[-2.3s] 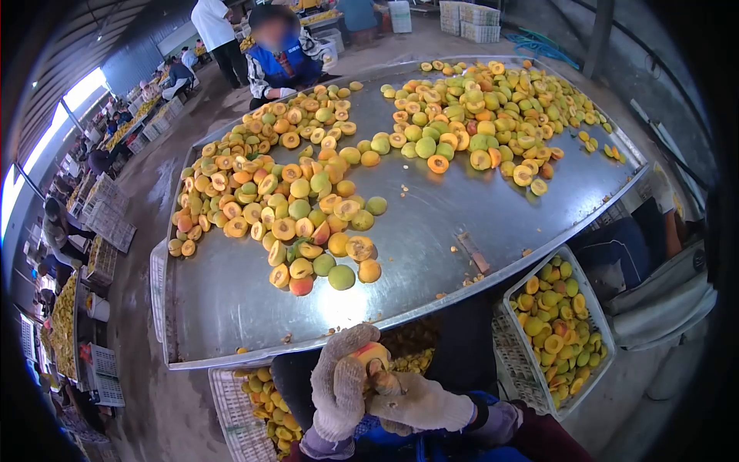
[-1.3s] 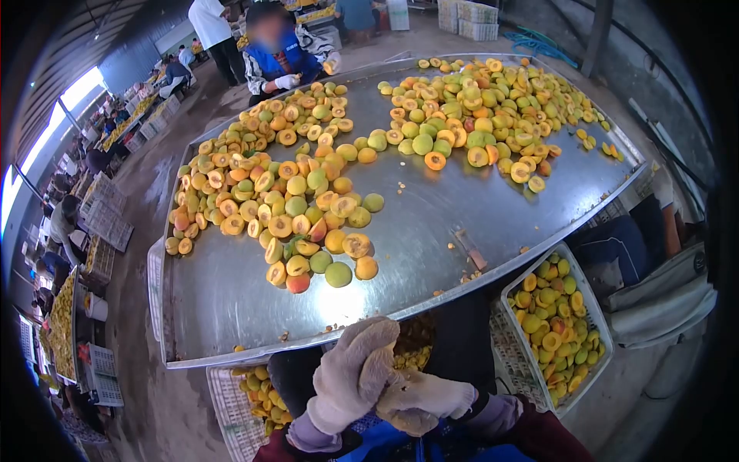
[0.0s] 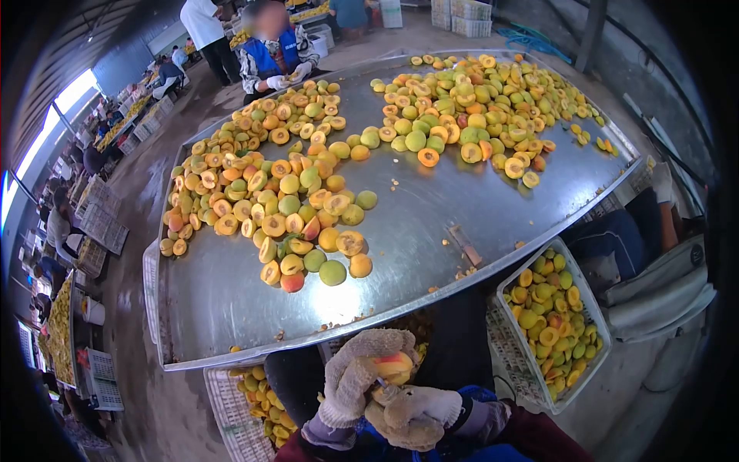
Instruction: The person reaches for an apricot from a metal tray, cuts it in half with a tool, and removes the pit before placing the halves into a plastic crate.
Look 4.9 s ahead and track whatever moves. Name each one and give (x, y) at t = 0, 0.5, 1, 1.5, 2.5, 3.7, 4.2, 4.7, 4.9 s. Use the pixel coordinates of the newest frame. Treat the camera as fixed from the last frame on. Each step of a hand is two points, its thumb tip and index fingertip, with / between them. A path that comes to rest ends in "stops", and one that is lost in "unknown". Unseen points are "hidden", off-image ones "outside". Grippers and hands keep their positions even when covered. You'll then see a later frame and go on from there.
metal pitting tool: (382, 385) (375, 389) (388, 376) (378, 333) (384, 294) (373, 342) (358, 361) (342, 380) (346, 381)
red-blushed apricot half: (391, 367) (386, 372) (338, 358) hidden hidden hidden hidden hidden hidden
orange apricot half with dark pit: (351, 243) (351, 243) (351, 243) (351, 243) (361, 241) (353, 366) (358, 379) (307, 359) (318, 361)
red and orange apricot half: (292, 282) (292, 282) (292, 282) (292, 282) (278, 309) (270, 325) stops
green apricot half: (315, 261) (315, 261) (315, 261) (315, 261) (324, 309) (308, 323) stops
round green apricot half: (333, 273) (333, 273) (333, 273) (333, 273) (346, 291) (338, 313) stops
small orange apricot half: (360, 266) (360, 266) (360, 266) (360, 266) (365, 266) (359, 296) stops
left hand: (366, 368)/(393, 342) (348, 373)/(389, 345) (301, 338)/(332, 328) (253, 353)/(242, 344) (357, 258)/(347, 234) (355, 375)/(356, 348) (367, 392)/(349, 369) (274, 360)/(294, 328) (273, 362)/(301, 331)
right hand: (388, 414)/(388, 429) (379, 418)/(375, 424) (397, 415)/(401, 424) (368, 347)/(374, 353) (374, 311)/(383, 320) (373, 346)/(369, 350) (367, 370)/(369, 356) (340, 412)/(350, 387) (337, 412)/(348, 384)

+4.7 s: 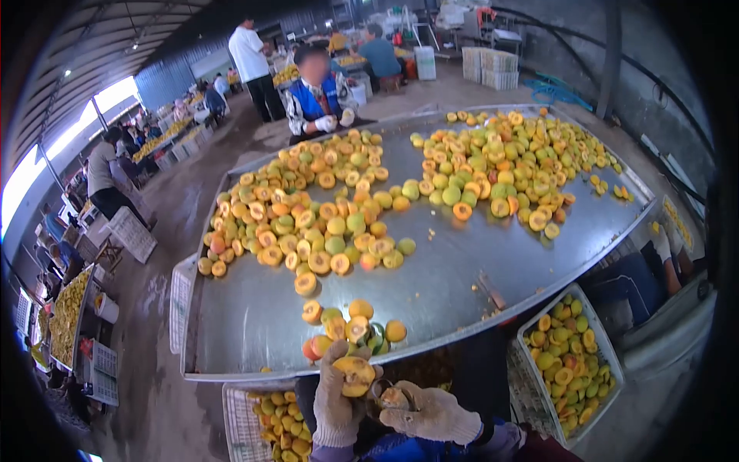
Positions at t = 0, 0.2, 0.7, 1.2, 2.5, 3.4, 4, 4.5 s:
metal pitting tool: (385, 394) (388, 395) (401, 388) (396, 399) hidden (389, 400) (378, 393) (396, 373)
orange apricot half with dark pit: (353, 375) (364, 376) (378, 374) (378, 383) hidden hidden hidden hidden
yellow apricot half: (322, 345) (322, 345) (322, 345) (322, 345) (322, 345) (322, 345) (341, 355) (370, 382)
left hand: (329, 370)/(345, 347) (328, 371)/(352, 349) (368, 378)/(366, 354) (347, 382)/(362, 355) (407, 396)/(412, 377) (306, 383)/(296, 369) (317, 341)/(341, 340) (346, 369)/(372, 364)
right hand: (381, 421)/(390, 401) (378, 421)/(388, 398) (386, 406)/(404, 392) (382, 415)/(397, 402) (409, 434)/(407, 446) (396, 416)/(411, 425) (374, 409)/(378, 413) (380, 396)/(393, 376)

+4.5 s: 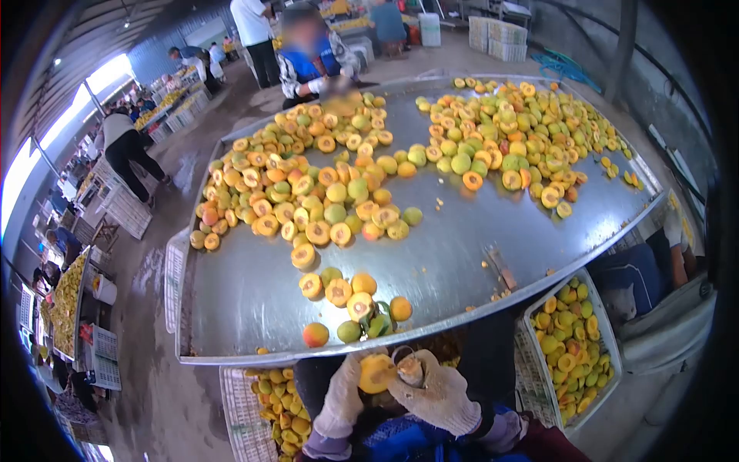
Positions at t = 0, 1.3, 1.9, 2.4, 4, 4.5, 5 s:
metal pitting tool: (405, 364) (398, 387) (395, 395) hidden hidden (370, 389) (381, 393)
yellow apricot half: (375, 373) (367, 370) (386, 380) (406, 381) hidden hidden hidden
red and orange apricot half: (315, 335) (315, 335) (315, 335) (315, 335) hidden (335, 349) (357, 377)
left hand: (350, 359)/(378, 351) (336, 358)/(362, 342) (365, 386)/(373, 351) (404, 383)/(408, 357) unknown
right hand: (387, 390)/(402, 367) (386, 412)/(400, 392) (382, 423)/(384, 404) (401, 426)/(404, 434) unknown

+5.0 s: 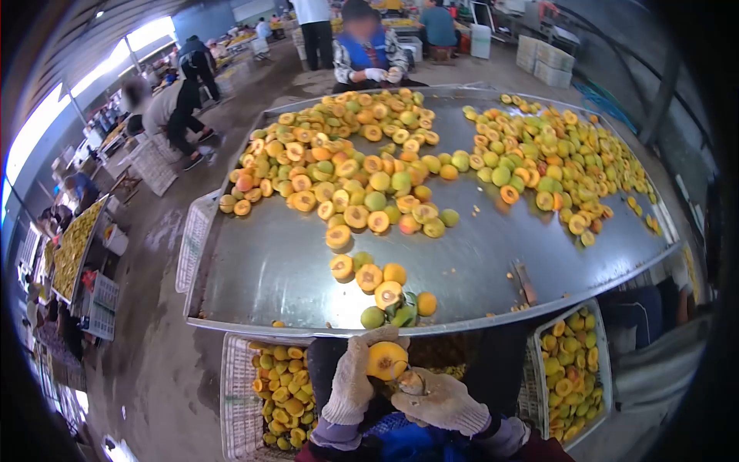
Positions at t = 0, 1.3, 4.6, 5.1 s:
left hand: (352, 338)/(392, 333) (430, 385)/(437, 369) unknown
right hand: (394, 402)/(397, 396) (428, 428)/(421, 436) unknown

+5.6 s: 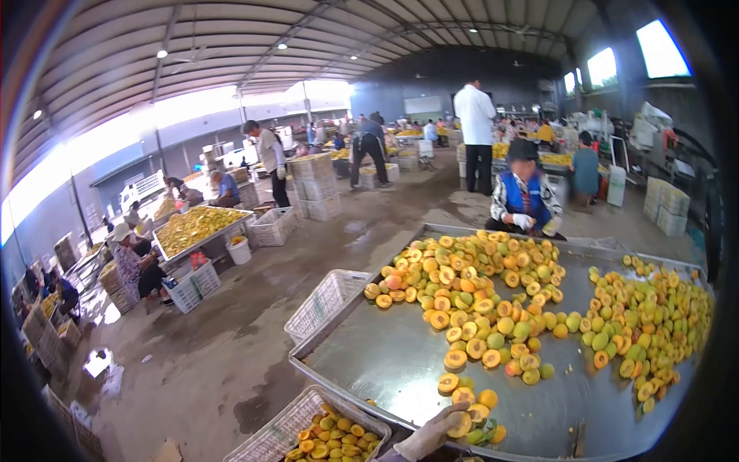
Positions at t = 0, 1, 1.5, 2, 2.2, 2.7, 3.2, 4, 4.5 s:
green apricot half: hidden (463, 455) (474, 461) outside (487, 460) outside hidden hidden hidden

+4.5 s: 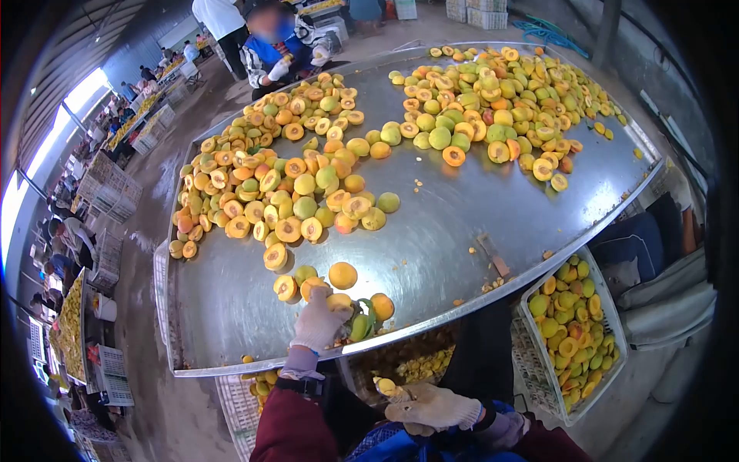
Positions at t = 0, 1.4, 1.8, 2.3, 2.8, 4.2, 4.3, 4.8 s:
metal pitting tool: (390, 389) (401, 367) (399, 379) (368, 411) (375, 408) (398, 410) (400, 410) (394, 419)
pale-faced apricot half: (338, 304) (368, 395) (360, 384) (333, 394) (353, 408) (378, 392) (380, 391) (391, 400)
left hand: (346, 312)/(327, 295) (381, 401)/(359, 384) (363, 388)/(335, 373) (289, 384)/(321, 362) (330, 421)/(342, 388) (401, 396)/(394, 371) (388, 396)/(396, 368) (406, 399)/(402, 370)
right hand: (387, 413)/(401, 416) (391, 385)/(385, 370) (382, 408)/(377, 386) (359, 435)/(375, 407) (363, 433)/(378, 410) (399, 438)/(396, 448) (400, 436)/(400, 446) (399, 446)/(407, 454)

